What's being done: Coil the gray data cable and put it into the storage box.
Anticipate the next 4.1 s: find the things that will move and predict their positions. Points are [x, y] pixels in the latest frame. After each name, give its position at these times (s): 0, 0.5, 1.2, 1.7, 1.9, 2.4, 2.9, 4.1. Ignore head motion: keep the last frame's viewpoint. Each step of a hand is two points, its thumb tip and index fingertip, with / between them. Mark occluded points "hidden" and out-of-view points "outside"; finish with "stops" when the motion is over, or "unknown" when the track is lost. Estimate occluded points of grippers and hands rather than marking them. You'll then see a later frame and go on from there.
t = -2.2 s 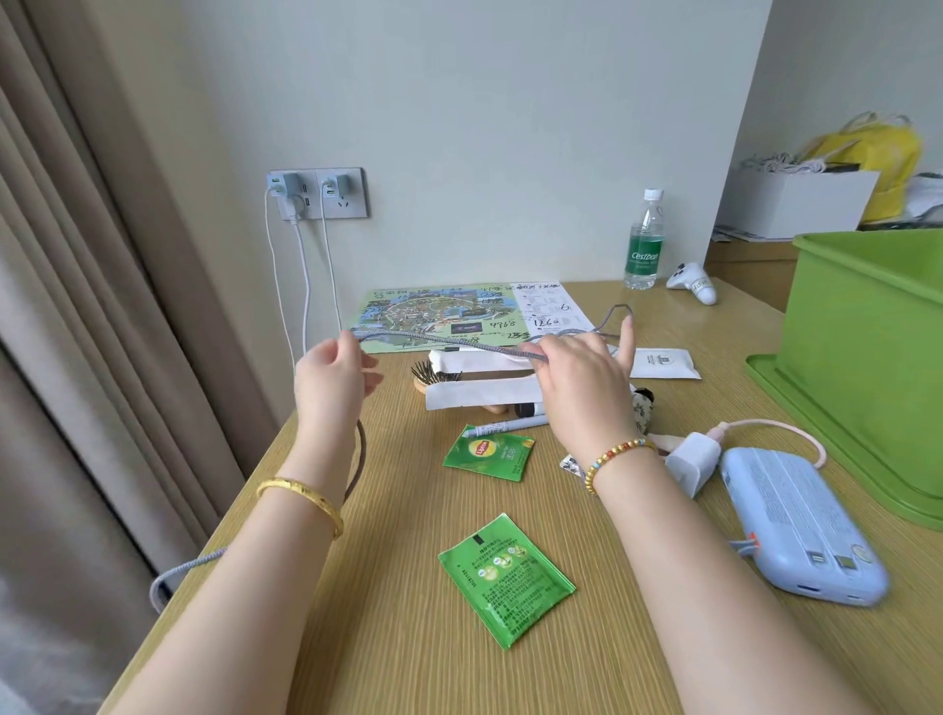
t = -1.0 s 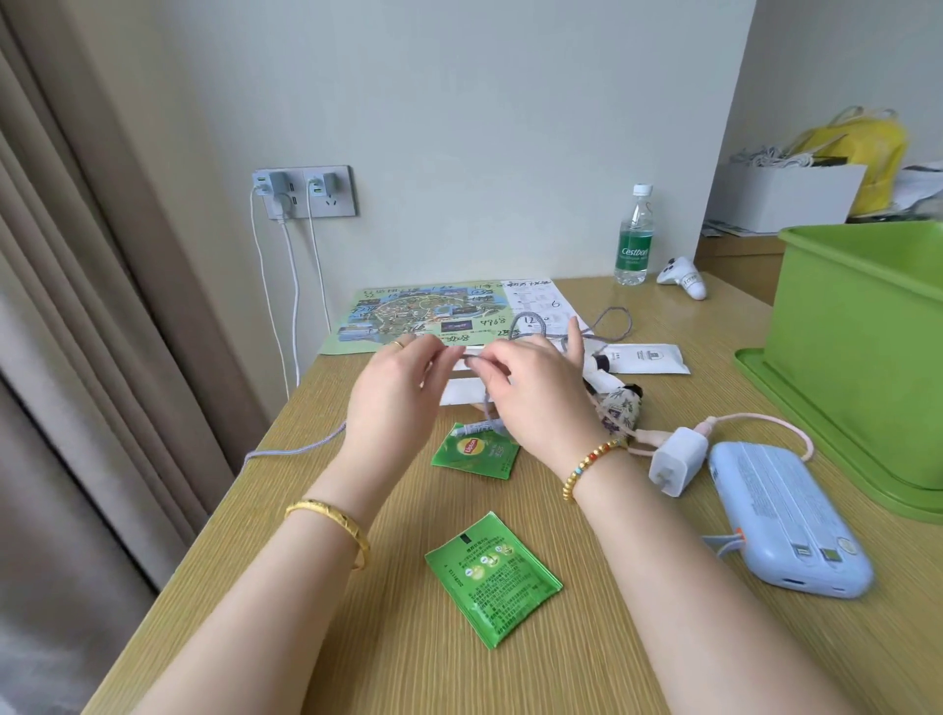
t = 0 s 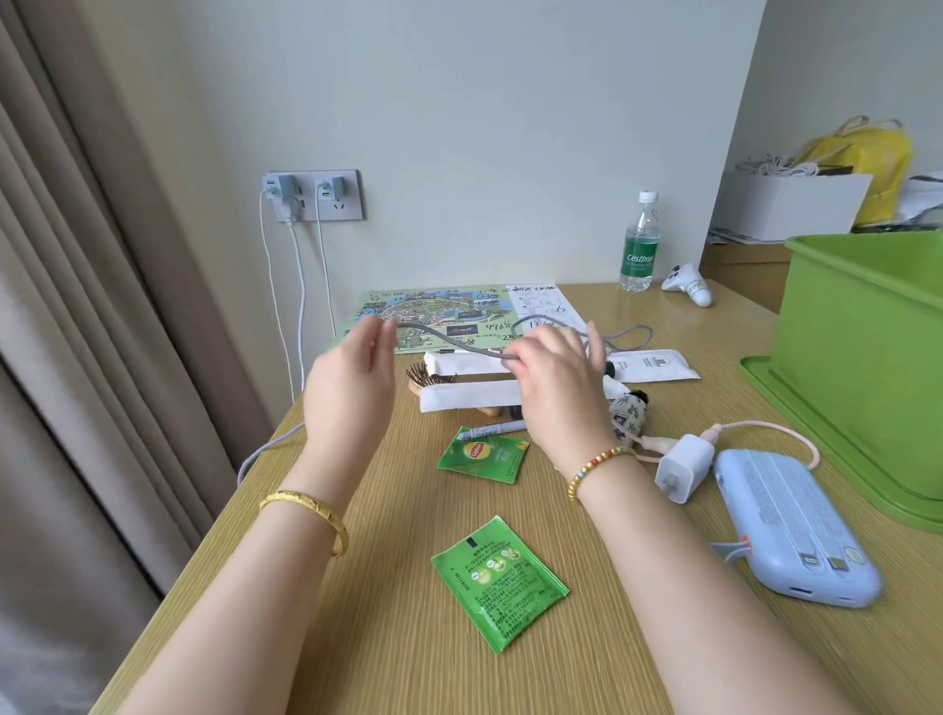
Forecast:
gray braided data cable: [449, 341] [487, 353] [469, 403] [497, 354] [492, 320] [454, 315] [484, 351] [461, 313]
left hand: [384, 316]/[382, 348] [490, 352]/[465, 395] [355, 321]/[383, 347] [503, 359]/[489, 401] [460, 332]/[475, 395] [376, 358]/[403, 368] [460, 338]/[451, 377] [358, 325]/[383, 332]
right hand: [513, 357]/[507, 362] [501, 357]/[482, 339] [563, 349]/[549, 331] [511, 351]/[494, 346] [519, 343]/[517, 354] [544, 329]/[533, 316] [507, 352]/[500, 350] [541, 329]/[540, 337]

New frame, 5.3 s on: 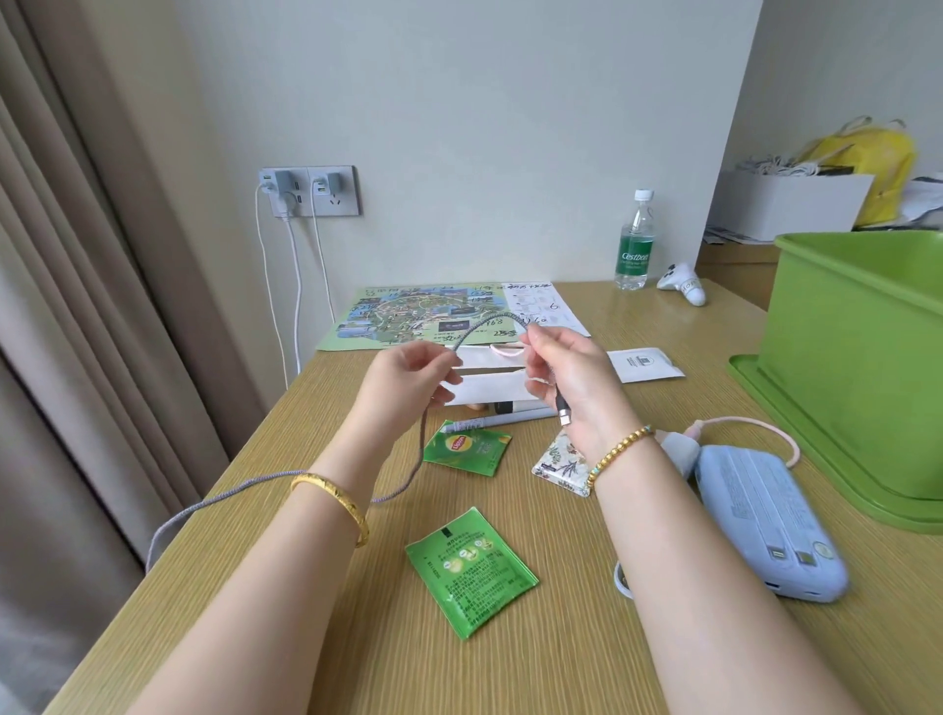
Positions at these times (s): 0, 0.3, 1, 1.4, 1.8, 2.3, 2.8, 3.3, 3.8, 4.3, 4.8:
gray braided data cable: [479, 323] [478, 319] [466, 329] [424, 372] [408, 379] [470, 368] [477, 346] [468, 338] [488, 359] [415, 305] [393, 364]
left hand: [449, 350]/[462, 363] [471, 349]/[492, 361] [482, 373]/[497, 381] [413, 325]/[413, 331] [366, 361]/[351, 338] [433, 353]/[422, 358] [485, 357]/[469, 409] [464, 365]/[495, 311] [488, 362]/[494, 397] [396, 301]/[410, 331] [346, 312]/[389, 316]
right hand: [524, 327]/[517, 336] [519, 321]/[517, 340] [490, 331]/[483, 341] [442, 366]/[420, 404] [438, 388]/[450, 403] [558, 301]/[542, 318] [542, 302]/[507, 309] [543, 303]/[509, 306] [555, 301]/[533, 310] [516, 320]/[504, 331] [441, 399]/[448, 430]

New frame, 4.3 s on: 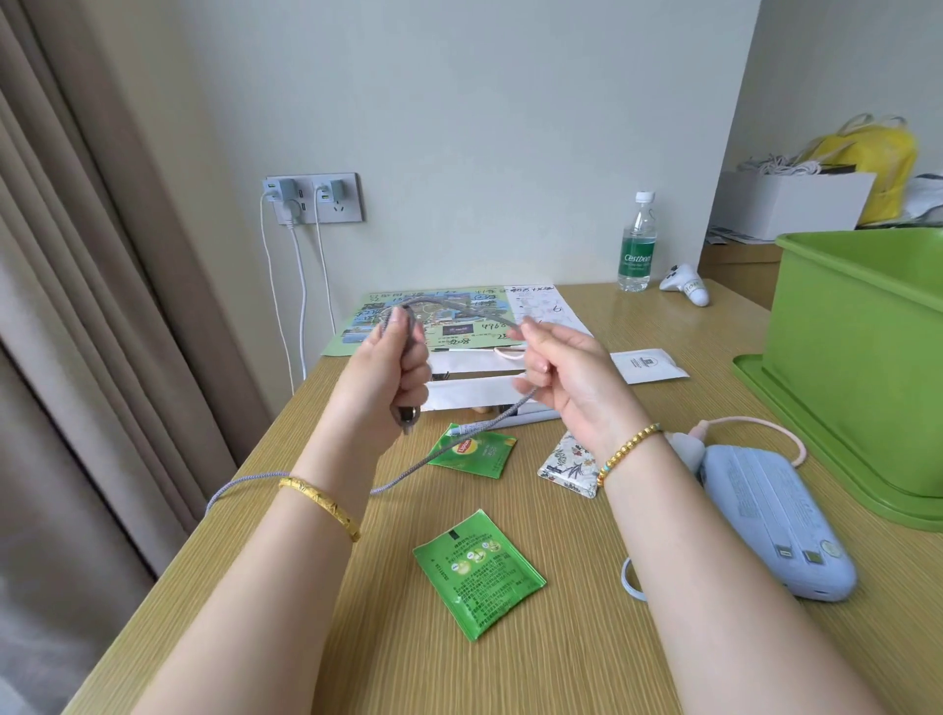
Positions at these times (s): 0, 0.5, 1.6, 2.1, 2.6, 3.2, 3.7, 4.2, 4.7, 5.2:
gray braided data cable: [420, 310] [399, 368] [395, 394] [479, 369] [467, 358] [467, 364] [408, 359] [425, 356] [350, 370] [467, 375]
left hand: [402, 305]/[415, 335] [352, 318]/[394, 321] [385, 340]/[394, 352] [488, 392]/[502, 402] [500, 378]/[488, 398] [476, 360]/[463, 392] [390, 314]/[418, 330] [420, 317]/[435, 332] [331, 330]/[346, 340] [504, 400]/[478, 408]
right hand: [520, 323]/[508, 334] [446, 402]/[454, 433] [546, 299]/[541, 324] [523, 319]/[506, 299] [489, 354]/[489, 354] [531, 333]/[542, 337] [467, 383]/[477, 415] [448, 392]/[469, 424] [496, 337]/[522, 377] [497, 336]/[468, 328]

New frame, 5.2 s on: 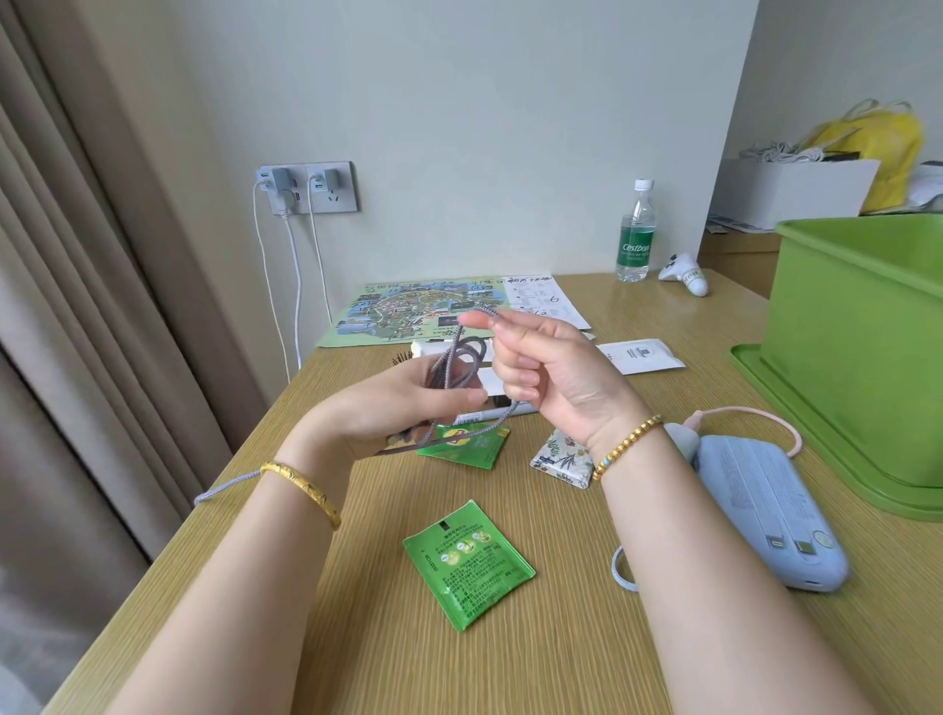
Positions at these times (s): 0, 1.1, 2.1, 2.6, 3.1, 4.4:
gray braided data cable: [457, 366] [465, 370] [417, 328] [409, 337] [321, 307] [474, 368]
left hand: [494, 391]/[468, 399] [461, 398]/[460, 422] [411, 301]/[432, 332] [393, 297]/[435, 305] [320, 308]/[345, 314] [482, 351]/[482, 385]
right hand: [487, 326]/[457, 318] [474, 369]/[475, 325] [486, 329]/[481, 358] [438, 391]/[441, 425] [467, 348]/[489, 379] [489, 327]/[487, 348]

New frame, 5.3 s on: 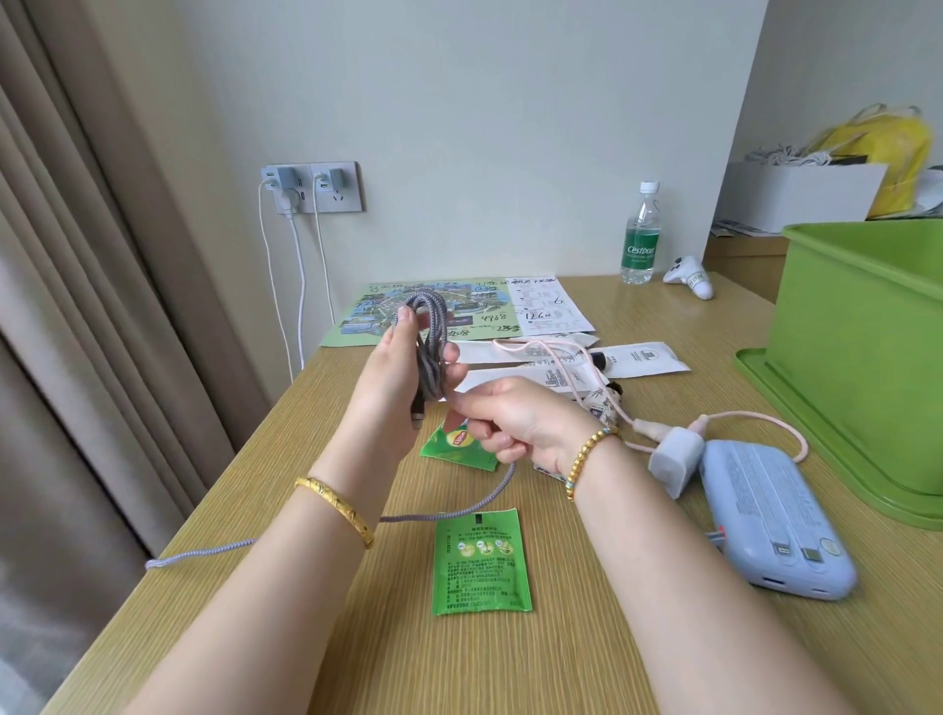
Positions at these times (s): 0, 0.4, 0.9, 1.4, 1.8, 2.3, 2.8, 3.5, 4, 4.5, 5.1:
gray braided data cable: [430, 342] [368, 319] [381, 316] [478, 364] [486, 361] [431, 335] [418, 337] [346, 318] [467, 355] [480, 359] [404, 329]
left hand: [402, 304]/[439, 315] [347, 289]/[369, 304] [388, 301]/[391, 329] [477, 390]/[485, 385] [481, 351]/[479, 389] [411, 308]/[432, 336] [393, 307]/[433, 319] [316, 298]/[335, 297] [498, 368]/[471, 368] [476, 344]/[472, 378] [380, 307]/[406, 331]
right hand: [439, 394]/[458, 420] [442, 398]/[437, 417] [501, 313]/[512, 349] [495, 326]/[470, 331] [491, 333]/[498, 346] [497, 334]/[497, 348] [443, 379]/[461, 437] [494, 320]/[521, 359] [506, 309]/[479, 324] [519, 315]/[505, 313] [507, 328]/[498, 342]

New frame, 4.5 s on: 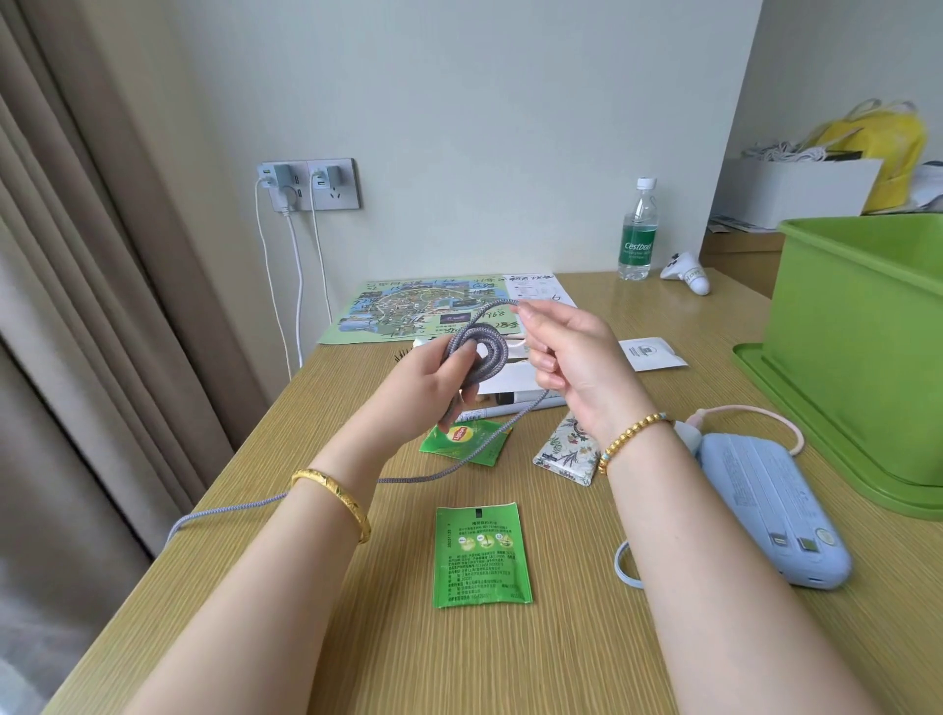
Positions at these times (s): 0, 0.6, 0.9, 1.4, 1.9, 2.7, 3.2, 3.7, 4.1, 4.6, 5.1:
gray braided data cable: [479, 354] [403, 325] [395, 325] [425, 327] [381, 299] [477, 367] [486, 363] [391, 325] [404, 329] [401, 323] [361, 318]
left hand: [475, 339]/[472, 373] [379, 303]/[405, 327] [364, 294]/[411, 297] [400, 292]/[431, 310] [361, 286]/[371, 309] [497, 391]/[478, 378] [480, 344]/[484, 379] [363, 300]/[397, 322] [372, 307]/[415, 302] [372, 301]/[400, 311] [337, 302]/[354, 317]
right hand: [518, 310]/[504, 309] [506, 323]/[497, 337] [464, 358]/[475, 401] [438, 380]/[465, 432] [440, 370]/[468, 401] [507, 318]/[491, 296] [497, 335]/[496, 336] [481, 337]/[477, 358] [452, 368]/[465, 421] [440, 386]/[451, 430] [515, 312]/[532, 326]

